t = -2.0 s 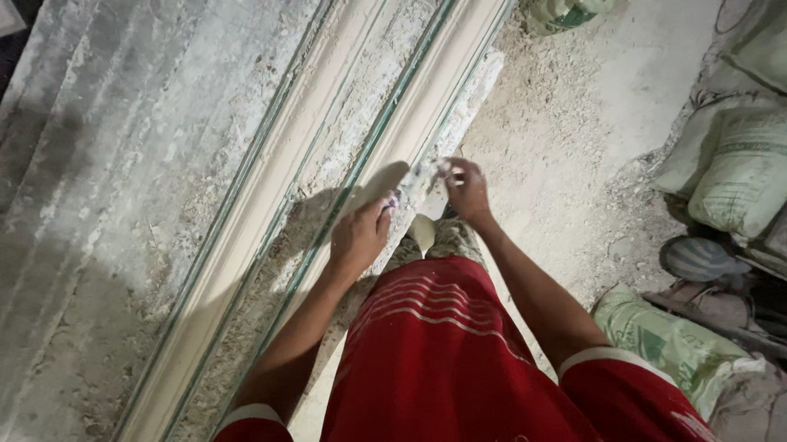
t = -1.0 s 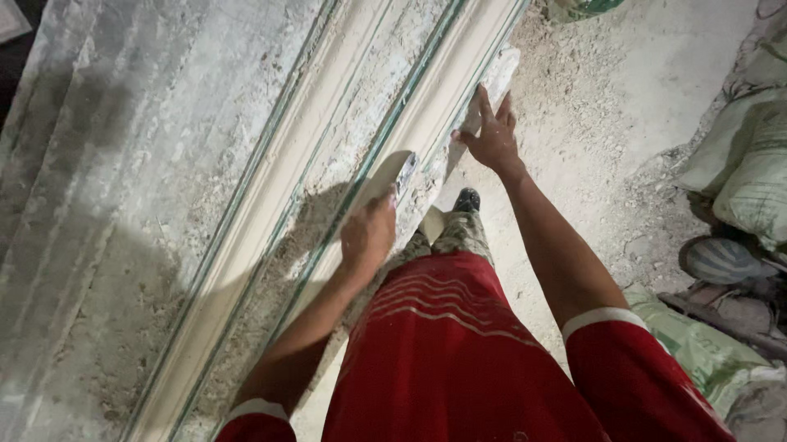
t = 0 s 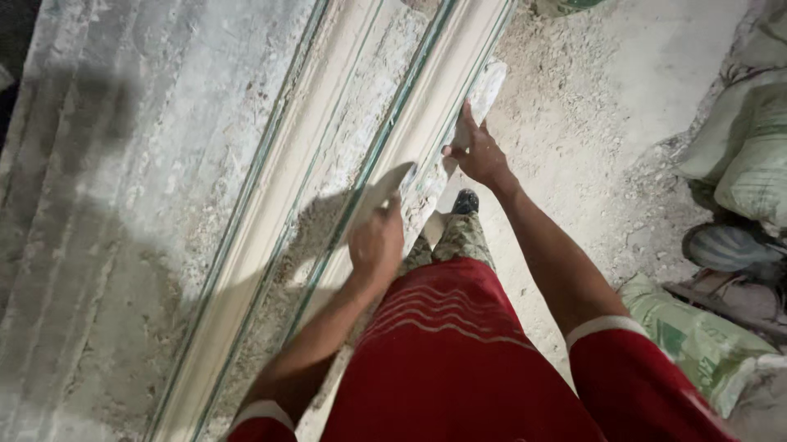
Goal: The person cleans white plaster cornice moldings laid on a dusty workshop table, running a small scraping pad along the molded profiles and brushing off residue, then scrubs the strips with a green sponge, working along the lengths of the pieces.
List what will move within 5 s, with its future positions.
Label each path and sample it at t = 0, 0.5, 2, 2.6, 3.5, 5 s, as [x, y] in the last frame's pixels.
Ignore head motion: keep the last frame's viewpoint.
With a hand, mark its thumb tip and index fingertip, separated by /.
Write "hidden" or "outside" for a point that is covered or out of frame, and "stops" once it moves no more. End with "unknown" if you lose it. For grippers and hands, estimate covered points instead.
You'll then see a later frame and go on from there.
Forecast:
plaster-caked putty knife with purple handle: [402, 188] [402, 202] [406, 178] [420, 148] [428, 147] [455, 98]
left hand: [383, 206]/[379, 207] [392, 227]/[396, 201] [394, 209]/[397, 184] [403, 178]/[402, 169] [416, 199]/[417, 175] [468, 96]/[468, 85]
right hand: [439, 147]/[465, 88] [436, 142]/[465, 80] [435, 141]/[463, 80] [433, 140]/[465, 78] [500, 37]/[495, 39] [512, 7]/[468, 16]

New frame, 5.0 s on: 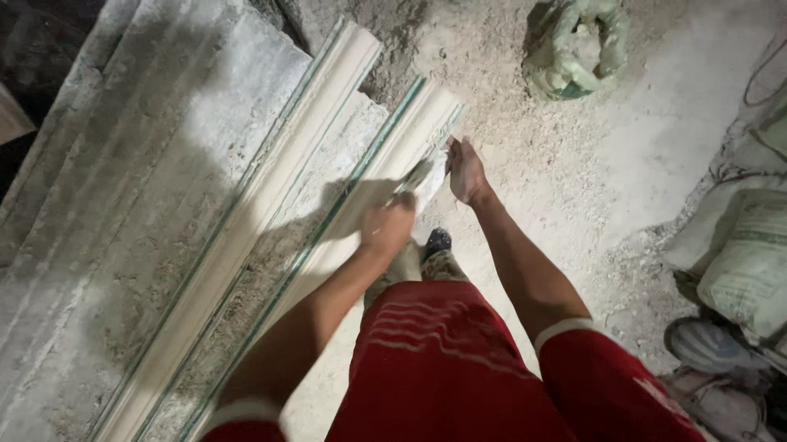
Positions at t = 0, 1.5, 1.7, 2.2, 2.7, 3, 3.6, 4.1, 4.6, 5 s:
plaster-caked putty knife with purple handle: [409, 183] [428, 157] [367, 237] [308, 359] outside outside outside outside outside outside
left hand: [421, 183]/[422, 173] [423, 176]/[426, 168] [371, 267]/[369, 240] [317, 400]/[303, 390] outside outside outside outside outside outside
right hand: [464, 115]/[430, 115] [465, 125]/[449, 122] [470, 124]/[475, 107] [304, 255]/[304, 250] outside outside outside outside outside outside

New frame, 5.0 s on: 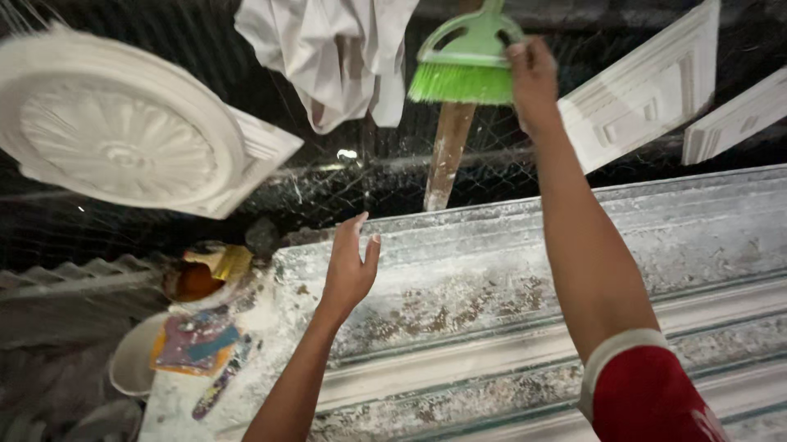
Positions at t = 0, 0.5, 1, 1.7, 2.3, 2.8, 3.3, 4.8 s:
green hand brush: [470, 55] [422, 418] outside outside outside outside [292, 357] [486, 287]
left hand: [374, 235]/[361, 213] [412, 423]/[414, 421] outside [370, 435]/outside outside outside [274, 364]/[274, 371] [480, 291]/[474, 285]
right hand: [509, 37]/[506, 42] [438, 376]/[428, 373] [443, 397]/[441, 378] [456, 400]/[454, 383] [397, 397]/[393, 384] [372, 393]/[364, 386] [419, 346]/[416, 334] [469, 345]/[475, 323]

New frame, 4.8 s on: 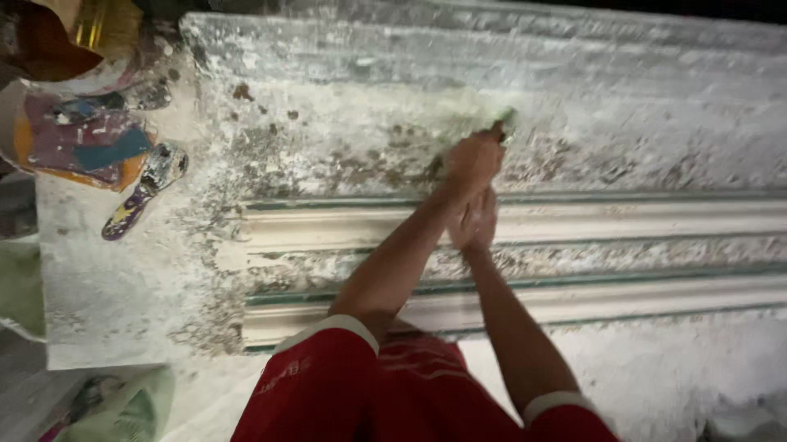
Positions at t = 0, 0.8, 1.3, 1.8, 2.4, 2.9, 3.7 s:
green hand brush: [498, 129] [597, 115] [461, 165] [326, 206] [241, 259] [436, 214] [231, 259]
left hand: [489, 133]/[483, 121] [596, 127]/[592, 113] [478, 172]/[469, 141] [354, 179]/[326, 156] [281, 236]/[246, 216] [437, 228]/[420, 199] [248, 291]/[242, 259]
right hand: [452, 197]/[468, 173] [578, 186]/[597, 164] [571, 183]/[581, 163] [602, 222]/[599, 209] [577, 221]/[579, 202] [565, 207]/[575, 184] [457, 288]/[465, 270]

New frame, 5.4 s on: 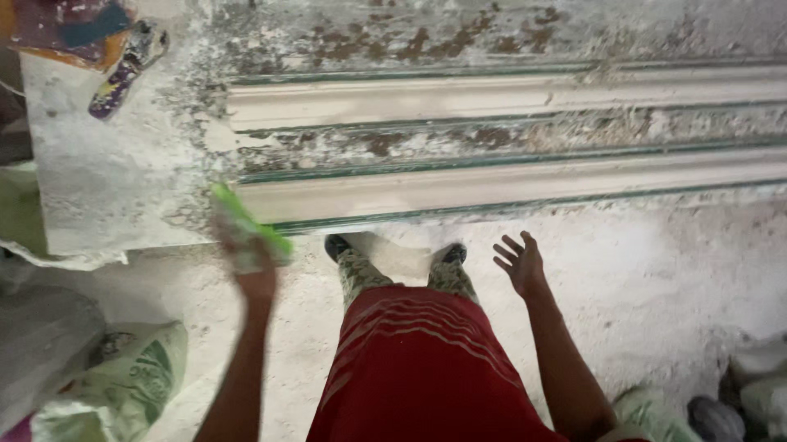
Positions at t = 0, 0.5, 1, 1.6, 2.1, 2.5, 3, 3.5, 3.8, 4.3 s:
green hand brush: [247, 227] [493, 156] [535, 137] [465, 150] [406, 73] [645, 87] [522, 43] [492, 4] [552, 3] outside
left hand: [276, 233]/[251, 218] [475, 162]/[454, 133] [536, 133]/[517, 108] [469, 153]/[450, 130] [422, 84]/[411, 81] [647, 67]/[625, 41] [544, 64]/[535, 57] [498, 28]/[493, 19] [576, 22]/[559, 13] [636, 29]/outside
right hand: [527, 230]/[522, 227] [644, 207]/[625, 206] [611, 157]/[619, 137] [615, 131]/[634, 113] [652, 129]/[673, 110] [653, 140]/[668, 123] [642, 147]/[658, 131] [625, 151]/[643, 130] [625, 158]/[649, 128] outside

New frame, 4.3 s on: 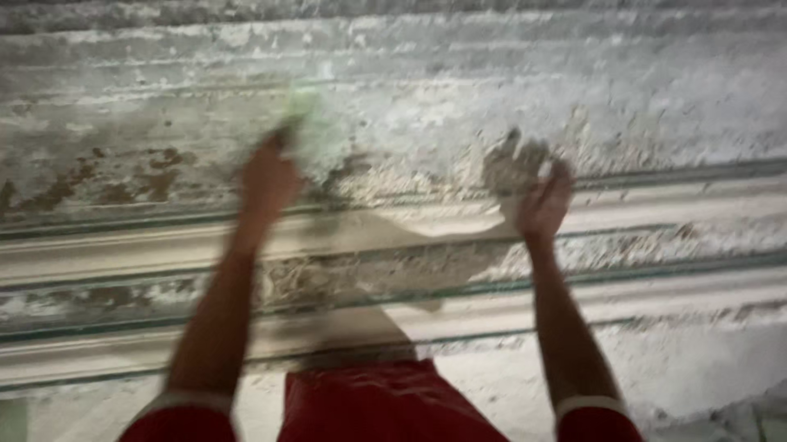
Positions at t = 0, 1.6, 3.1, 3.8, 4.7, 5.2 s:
green hand brush: [295, 117] [162, 223] [46, 331] [85, 329] [27, 356] [392, 358]
left hand: [306, 157]/[292, 119] [175, 208]/[157, 188] [58, 308]/[80, 303] [102, 337]/[76, 308] [36, 381]/[36, 353] [387, 379]/[391, 354]
right hand: [539, 182]/[558, 160] [540, 254]/[555, 239] [458, 379]/[477, 358] [420, 398]/[437, 383] [424, 362]/[433, 347] [473, 336]/[467, 318]

